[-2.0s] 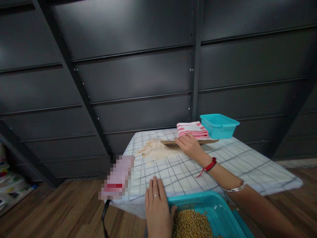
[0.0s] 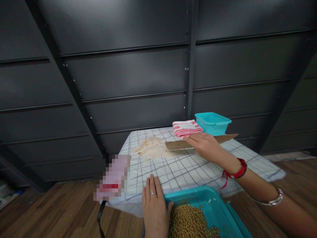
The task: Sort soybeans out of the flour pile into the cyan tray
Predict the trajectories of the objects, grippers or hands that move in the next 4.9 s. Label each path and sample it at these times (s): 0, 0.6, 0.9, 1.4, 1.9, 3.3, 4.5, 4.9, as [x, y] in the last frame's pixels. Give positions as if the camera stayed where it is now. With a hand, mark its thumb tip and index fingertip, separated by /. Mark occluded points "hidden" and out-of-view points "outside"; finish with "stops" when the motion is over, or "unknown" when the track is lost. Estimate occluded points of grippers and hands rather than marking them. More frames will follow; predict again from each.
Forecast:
brown cardboard piece: [197, 142] [194, 145] [196, 144] [199, 152] [198, 159] [210, 170] [214, 177] [211, 174]
right hand: [194, 141]/[184, 141] [194, 143]/[184, 143] [194, 143]/[184, 142] [199, 150]/[188, 151] [198, 162]/[190, 163] [230, 171]/[216, 174] [235, 178]/[220, 179] [229, 173]/[213, 176]

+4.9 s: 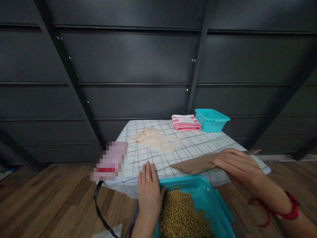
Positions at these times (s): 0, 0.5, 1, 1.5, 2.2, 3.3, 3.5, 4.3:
brown cardboard piece: [208, 163] [207, 163] [206, 164] [210, 176] [193, 148] [184, 139] [180, 135] [185, 133]
right hand: [225, 163]/[210, 164] [224, 163]/[210, 165] [224, 164]/[209, 166] [231, 175]/[217, 177] [198, 149]/[188, 150] [190, 138]/[179, 140] [184, 134]/[175, 135] [188, 131]/[178, 130]

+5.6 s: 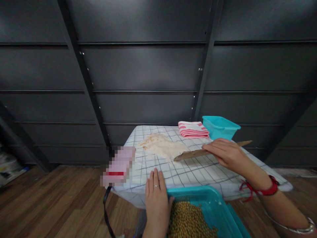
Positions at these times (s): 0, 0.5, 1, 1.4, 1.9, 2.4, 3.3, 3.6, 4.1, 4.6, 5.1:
brown cardboard piece: [207, 151] [215, 160] [212, 164] [213, 158] [209, 158] [207, 167] [195, 148] [186, 138] [189, 142] [188, 141] [186, 140]
right hand: [215, 149]/[201, 150] [224, 158]/[211, 159] [225, 162]/[210, 162] [222, 157]/[210, 156] [215, 157]/[201, 156] [222, 164]/[209, 166] [200, 148]/[189, 148] [189, 135]/[180, 135] [193, 138]/[184, 139] [192, 138]/[182, 138] [189, 136]/[181, 136]

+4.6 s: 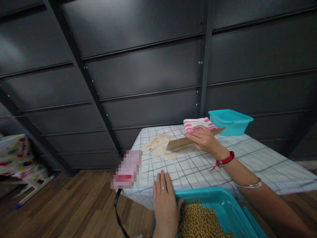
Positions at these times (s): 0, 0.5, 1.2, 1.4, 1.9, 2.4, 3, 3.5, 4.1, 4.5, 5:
brown cardboard piece: [191, 141] [189, 140] [190, 139] [189, 140] [191, 142] [192, 140] [199, 156] [198, 152] [192, 147] [191, 153] [180, 145]
right hand: [195, 137]/[184, 138] [192, 136]/[183, 136] [192, 137]/[183, 138] [192, 136]/[183, 138] [193, 139]/[184, 141] [196, 135]/[186, 137] [206, 158]/[195, 160] [204, 150]/[195, 152] [208, 146]/[198, 149] [209, 150]/[199, 153] [190, 142]/[185, 145]

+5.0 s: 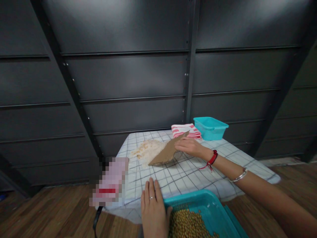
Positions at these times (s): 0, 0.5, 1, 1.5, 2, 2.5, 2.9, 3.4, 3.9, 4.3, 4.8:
brown cardboard piece: [169, 150] [177, 149] [174, 150] [169, 141] [184, 147] [178, 150] [172, 141] [156, 135] [145, 136] [150, 143] [147, 146]
right hand: [179, 147]/[174, 150] [190, 144]/[185, 146] [185, 145]/[181, 148] [177, 133]/[174, 136] [196, 138]/[189, 140] [192, 144]/[186, 147] [181, 133]/[177, 136] [164, 129]/[162, 131] [151, 134]/[149, 136] [156, 135]/[153, 139] [152, 137]/[148, 142]

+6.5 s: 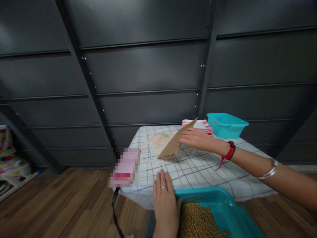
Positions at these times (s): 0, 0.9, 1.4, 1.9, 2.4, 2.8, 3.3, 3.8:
brown cardboard piece: [176, 141] [189, 148] [189, 151] [193, 151] [200, 155] [201, 159] [202, 156] [205, 157]
right hand: [182, 141]/[179, 142] [203, 146]/[191, 148] [201, 150]/[190, 151] [212, 150]/[197, 150] [222, 154]/[205, 154] [222, 160]/[206, 161] [220, 156]/[206, 158] [228, 158]/[212, 158]

